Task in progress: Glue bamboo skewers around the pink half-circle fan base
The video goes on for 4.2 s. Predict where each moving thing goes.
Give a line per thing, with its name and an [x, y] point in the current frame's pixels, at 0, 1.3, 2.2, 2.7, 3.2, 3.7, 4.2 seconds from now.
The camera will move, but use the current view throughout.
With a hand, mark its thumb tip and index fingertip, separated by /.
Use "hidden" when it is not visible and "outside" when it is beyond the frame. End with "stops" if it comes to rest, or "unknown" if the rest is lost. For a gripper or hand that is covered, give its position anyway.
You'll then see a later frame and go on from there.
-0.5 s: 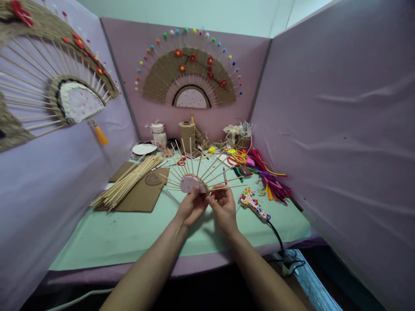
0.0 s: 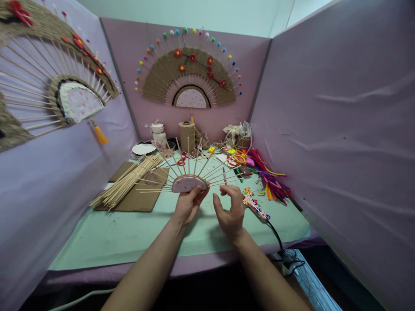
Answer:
floral-patterned hot glue gun: [253, 204] [253, 204] [253, 204] [253, 204] [249, 198] [251, 196] [233, 205]
left hand: [201, 185]/[198, 182] [202, 188]/[200, 185] [200, 184]/[199, 185] [196, 183]/[200, 185] [193, 180]/[192, 180] [193, 181]/[191, 181] [195, 187]/[193, 184]
right hand: [217, 195]/[219, 188] [206, 195]/[203, 190] [207, 193]/[207, 178] [202, 198]/[199, 183] [245, 199]/[250, 190] [249, 201]/[248, 198] [230, 216]/[226, 214]

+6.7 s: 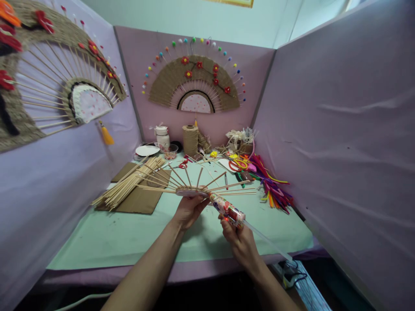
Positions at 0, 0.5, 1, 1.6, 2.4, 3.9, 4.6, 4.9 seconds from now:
pink half-circle fan base with bamboo skewers: [192, 192] [192, 192] [193, 193] [193, 192] [188, 184] [197, 190] [200, 191] [200, 192]
floral-patterned hot glue gun: [228, 210] [229, 211] [228, 210] [230, 210] [254, 207] [259, 213] stops
left hand: [203, 196]/[204, 188] [204, 196]/[205, 189] [207, 197]/[206, 190] [205, 196]/[205, 189] [193, 183]/[196, 184] [206, 192]/[206, 187] [208, 194]/[208, 188] [209, 194]/[208, 188]
right hand: [222, 219]/[219, 213] [223, 219]/[221, 214] [223, 218]/[219, 214] [224, 219]/[221, 216] [253, 211]/[256, 207] [217, 189]/[213, 185] [222, 184]/[221, 185] [224, 183]/[225, 186]

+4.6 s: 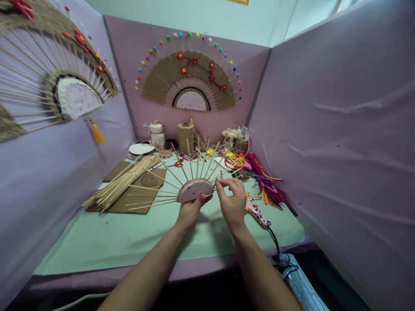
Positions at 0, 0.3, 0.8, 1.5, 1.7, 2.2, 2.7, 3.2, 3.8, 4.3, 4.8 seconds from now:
left hand: [204, 192]/[204, 187] [205, 192]/[204, 186] [203, 191]/[203, 187] [195, 184]/[199, 186] [201, 190]/[205, 190] [204, 194]/[207, 195] [206, 196]/[208, 196] [201, 190]/[203, 192] [202, 189]/[202, 189] [203, 190]/[200, 184] [205, 192]/[203, 186]
right hand: [218, 182]/[217, 184] [220, 181]/[221, 184] [219, 186]/[215, 181] [227, 190]/[224, 190] [226, 188]/[219, 183] [219, 191]/[219, 190] [214, 190]/[216, 191] [215, 193]/[218, 194] [222, 214]/[221, 218] [213, 208]/[214, 201] [214, 207]/[219, 199]

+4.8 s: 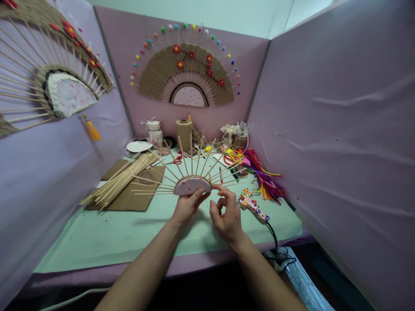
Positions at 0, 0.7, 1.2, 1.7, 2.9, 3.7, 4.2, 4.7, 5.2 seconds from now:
pink half-circle fan base with bamboo skewers: [193, 186] [190, 184] [193, 185] [194, 185] [201, 193] [203, 194] [202, 191] [204, 194] [206, 192]
left hand: [203, 189]/[201, 183] [197, 186]/[197, 184] [196, 189]/[203, 190] [199, 189]/[203, 190] [205, 199]/[210, 197] [208, 198]/[211, 197] [206, 195]/[208, 196] [209, 199]/[212, 199] [210, 195]/[211, 196]
right hand: [213, 203]/[217, 195] [219, 204]/[224, 201] [210, 196]/[212, 193] [210, 199]/[211, 192] [219, 196]/[219, 196] unknown

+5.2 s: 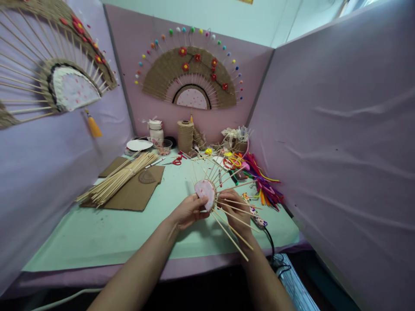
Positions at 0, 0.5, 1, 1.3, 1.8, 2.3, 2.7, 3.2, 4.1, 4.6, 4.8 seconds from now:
pink half-circle fan base with bamboo skewers: [206, 194] [208, 191] [214, 191] [213, 190] [209, 190] [205, 191] [197, 190] [200, 192] [203, 194] [191, 185] [182, 186]
left hand: [210, 197]/[210, 198] [211, 197]/[201, 184] [215, 202]/[216, 198] [213, 200]/[215, 200] [210, 198]/[211, 200] [211, 196]/[209, 192] [206, 192]/[203, 190] [208, 194]/[206, 192] [209, 197]/[208, 195] [199, 188]/[195, 185] [194, 186]/[189, 181]
right hand: [218, 201]/[220, 199] [218, 203]/[215, 200] [216, 203]/[213, 199] [215, 204]/[212, 200] [215, 205]/[211, 203] [216, 205]/[213, 199] [210, 198]/[212, 197] [211, 199]/[213, 200] [211, 200]/[215, 203] [222, 197]/[222, 194] [215, 208]/[216, 212]

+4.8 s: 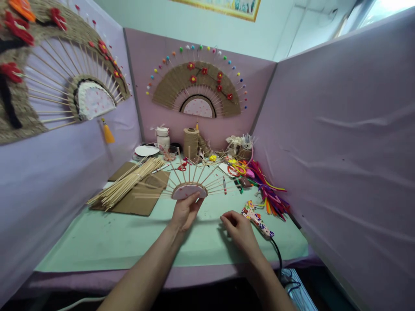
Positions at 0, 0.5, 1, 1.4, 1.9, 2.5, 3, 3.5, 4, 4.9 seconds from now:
pink half-circle fan base with bamboo skewers: [189, 192] [192, 196] [194, 196] [199, 200] [199, 200] [197, 196] [195, 194] [194, 196] [194, 195] [193, 192]
left hand: [201, 192]/[195, 187] [207, 197]/[203, 189] [210, 198]/[206, 190] [212, 201]/[207, 193] [212, 200]/[206, 193] [212, 199]/[207, 192] [207, 196]/[202, 191] [210, 198]/[205, 192] [210, 198]/[205, 191] [204, 194]/[200, 191]
right hand: [221, 216]/[222, 220] [213, 208]/[212, 193] [213, 207]/[214, 191] [219, 195]/[216, 193] [219, 192]/[218, 192] [217, 197]/[211, 191] [218, 200]/[214, 190] [217, 200]/[211, 191] [216, 201]/[211, 190] [208, 204]/[208, 190]

